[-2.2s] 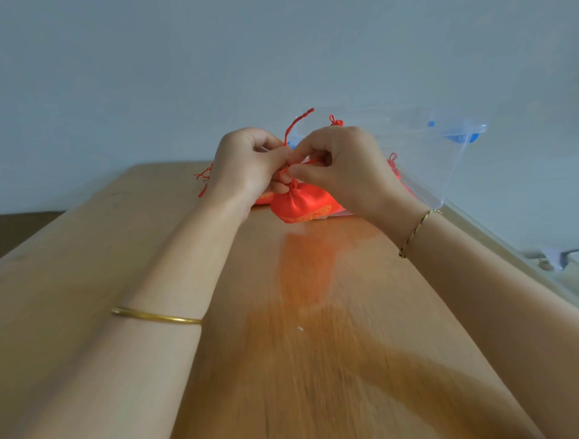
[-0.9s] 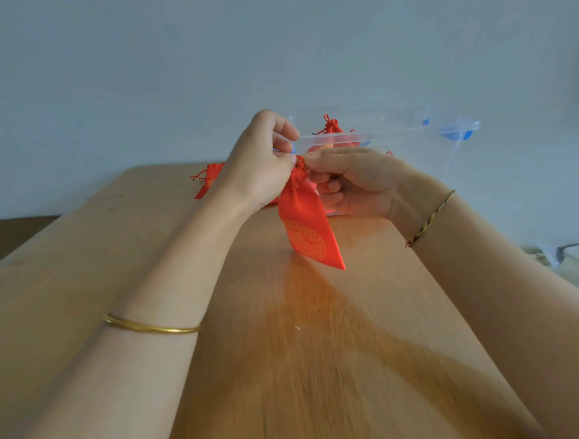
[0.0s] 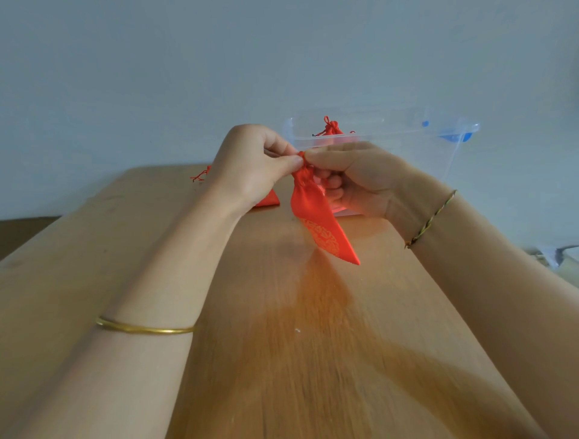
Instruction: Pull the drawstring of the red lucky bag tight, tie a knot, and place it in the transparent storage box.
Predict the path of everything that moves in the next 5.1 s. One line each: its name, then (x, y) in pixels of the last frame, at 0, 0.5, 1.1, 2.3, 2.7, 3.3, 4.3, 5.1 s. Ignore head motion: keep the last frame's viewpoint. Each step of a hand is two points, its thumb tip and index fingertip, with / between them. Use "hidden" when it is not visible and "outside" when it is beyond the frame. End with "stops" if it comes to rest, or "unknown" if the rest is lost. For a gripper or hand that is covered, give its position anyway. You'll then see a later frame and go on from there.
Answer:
red drawstring lucky bag: (318, 215) (309, 212) (323, 160) hidden hidden hidden hidden hidden
red drawstring lucky bag: (267, 198) (267, 198) (267, 198) (285, 259) (282, 275) (290, 236) (315, 232) (290, 194)
left hand: (302, 159)/(304, 160) (273, 166)/(276, 182) (254, 154)/(258, 159) (266, 228)/(263, 222) (263, 228)/(265, 230) (258, 188)/(259, 187) (237, 199)/(242, 203) (196, 152)/(199, 155)
right hand: (302, 158)/(313, 163) (314, 165)/(319, 179) (321, 147)/(315, 138) (298, 262)/(291, 255) (324, 214)/(310, 221) (334, 219)/(340, 223) (361, 178)/(357, 195) (378, 150)/(380, 157)

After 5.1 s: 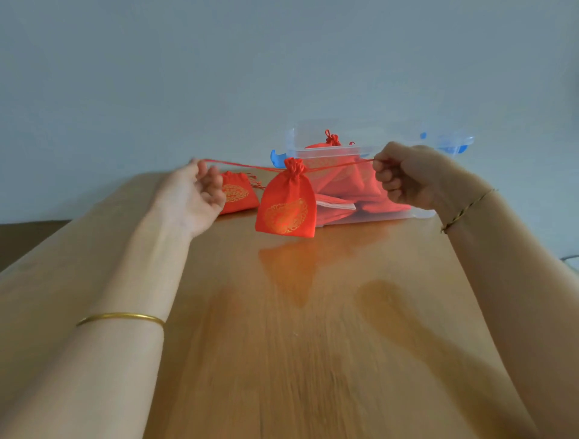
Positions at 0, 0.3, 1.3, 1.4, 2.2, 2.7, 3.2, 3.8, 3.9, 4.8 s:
red drawstring lucky bag: (289, 205) (298, 225) (305, 229) (305, 228) (308, 222) (316, 235) (314, 232) (311, 230) (312, 230) (291, 233)
left hand: (201, 162)/(205, 165) (260, 116)/(270, 128) (316, 141)/(321, 146) (315, 141)/(319, 145) (303, 151)/(302, 139) (305, 148)/(313, 126) (297, 151)/(308, 136) (261, 133)/(283, 149) (255, 134)/(279, 153) (256, 131)/(272, 152)
right hand: (375, 162)/(377, 169) (356, 127)/(354, 144) (326, 134)/(320, 161) (319, 140)/(315, 165) (318, 163)/(322, 190) (304, 163)/(293, 168) (319, 153)/(314, 160) (335, 157)/(329, 161) (343, 162)/(338, 165) (358, 187)/(351, 193)

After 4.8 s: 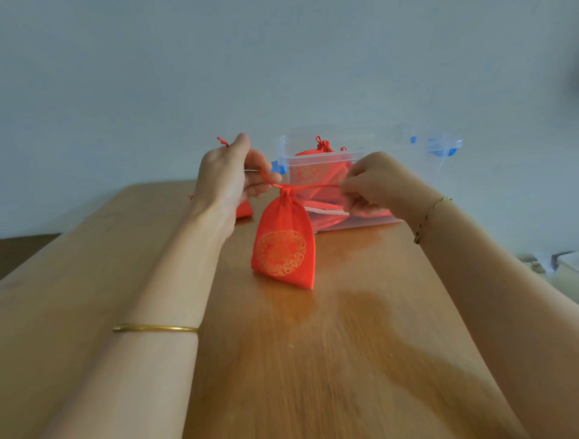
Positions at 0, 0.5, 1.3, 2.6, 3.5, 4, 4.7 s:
red drawstring lucky bag: (284, 242) (290, 248) (297, 248) (295, 239) (309, 230) (311, 233) (287, 221)
left hand: (245, 140)/(262, 161) (323, 169)/(303, 188) (294, 172)/(295, 182) (286, 167)/(285, 164) (303, 174)/(303, 165) (297, 176)/(293, 177) (264, 168)/(265, 171)
right hand: (350, 193)/(344, 199) (308, 144)/(305, 155) (308, 170)/(300, 161) (290, 184)/(286, 175) (300, 172)/(302, 179) (303, 171)/(309, 181) (320, 180)/(329, 187)

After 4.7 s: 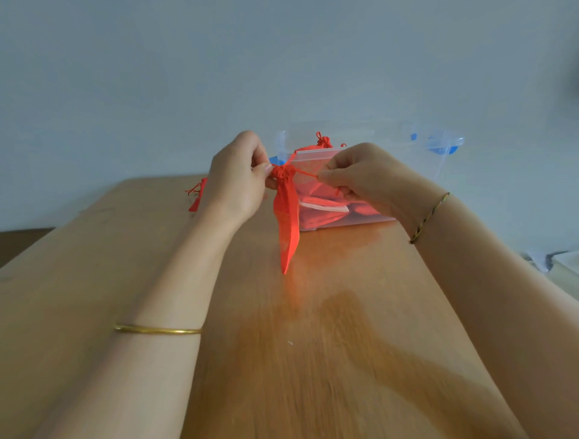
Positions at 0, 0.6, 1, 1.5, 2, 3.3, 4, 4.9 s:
red drawstring lucky bag: (287, 217) (314, 197) (314, 140) (308, 145) stops
red drawstring lucky bag: (199, 195) (199, 195) (199, 195) (199, 195) (226, 179) (322, 218) (286, 238) (330, 234)
left hand: (264, 162)/(265, 166) (269, 151)/(267, 152) (231, 164)/(235, 156) (222, 185)/(217, 176) (231, 194)/(229, 188) (280, 196)/(281, 192) (274, 189)/(276, 185) (250, 208)/(256, 203)
right hand: (320, 176)/(330, 183) (304, 185)/(308, 188) (317, 123)/(331, 121) (270, 203)/(269, 210) (269, 218)/(265, 217) (321, 193)/(316, 167) (336, 178)/(327, 191) (348, 159)/(344, 181)

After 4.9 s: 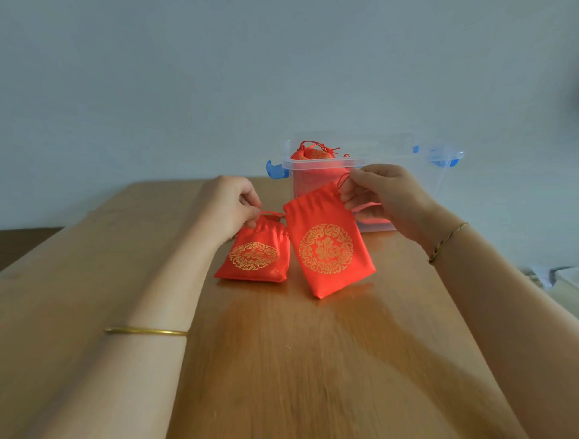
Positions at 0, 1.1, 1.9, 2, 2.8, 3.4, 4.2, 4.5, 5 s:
red drawstring lucky bag: (327, 242) (320, 240) (314, 230) (311, 231) (312, 253) (319, 247) (318, 251) (320, 245) (307, 231)
left hand: (254, 214)/(260, 209) (273, 224)/(276, 216) (240, 183)/(242, 192) (245, 163)/(244, 172) (310, 157)/(316, 165) (306, 178)/(303, 167) (307, 167)/(321, 143) (308, 164)/(318, 150) (284, 161)/(301, 165)
right hand: (350, 170)/(345, 190) (349, 167)/(341, 187) (390, 180)/(386, 188) (383, 164)/(378, 175) (326, 109)/(315, 142) (318, 170)/(323, 192) (305, 183)/(295, 186) (309, 171)/(298, 173) (328, 156)/(330, 161)

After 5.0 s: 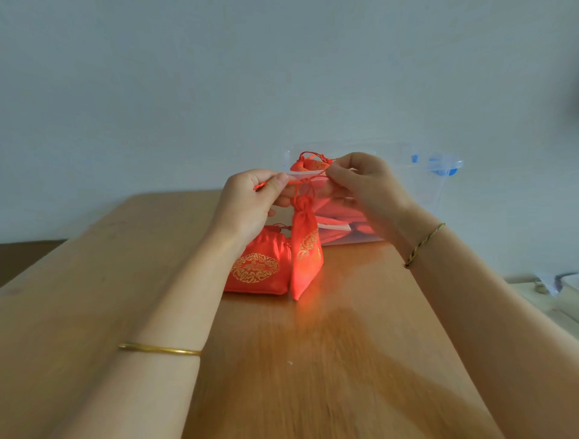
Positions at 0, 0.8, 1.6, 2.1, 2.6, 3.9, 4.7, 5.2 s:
red drawstring lucky bag: (306, 246) (317, 253) (323, 263) (317, 255) (313, 251) (315, 246) (376, 167) hidden
red drawstring lucky bag: (258, 265) (258, 265) (258, 265) (258, 265) (258, 265) (258, 265) (266, 261) (272, 262)
left hand: (283, 173)/(300, 177) (257, 160)/(277, 192) (310, 204)/(315, 213) (297, 193)/(297, 199) (295, 198)/(295, 194) (275, 188)/(275, 195) (263, 233)/(245, 226) (267, 231)/(269, 230)
right hand: (327, 168)/(329, 173) (356, 207)/(349, 208) (331, 175)/(328, 179) (302, 199)/(305, 197) (300, 203)/(304, 206) (308, 209)/(310, 213) (384, 122)/(380, 124) (355, 176)/(341, 178)

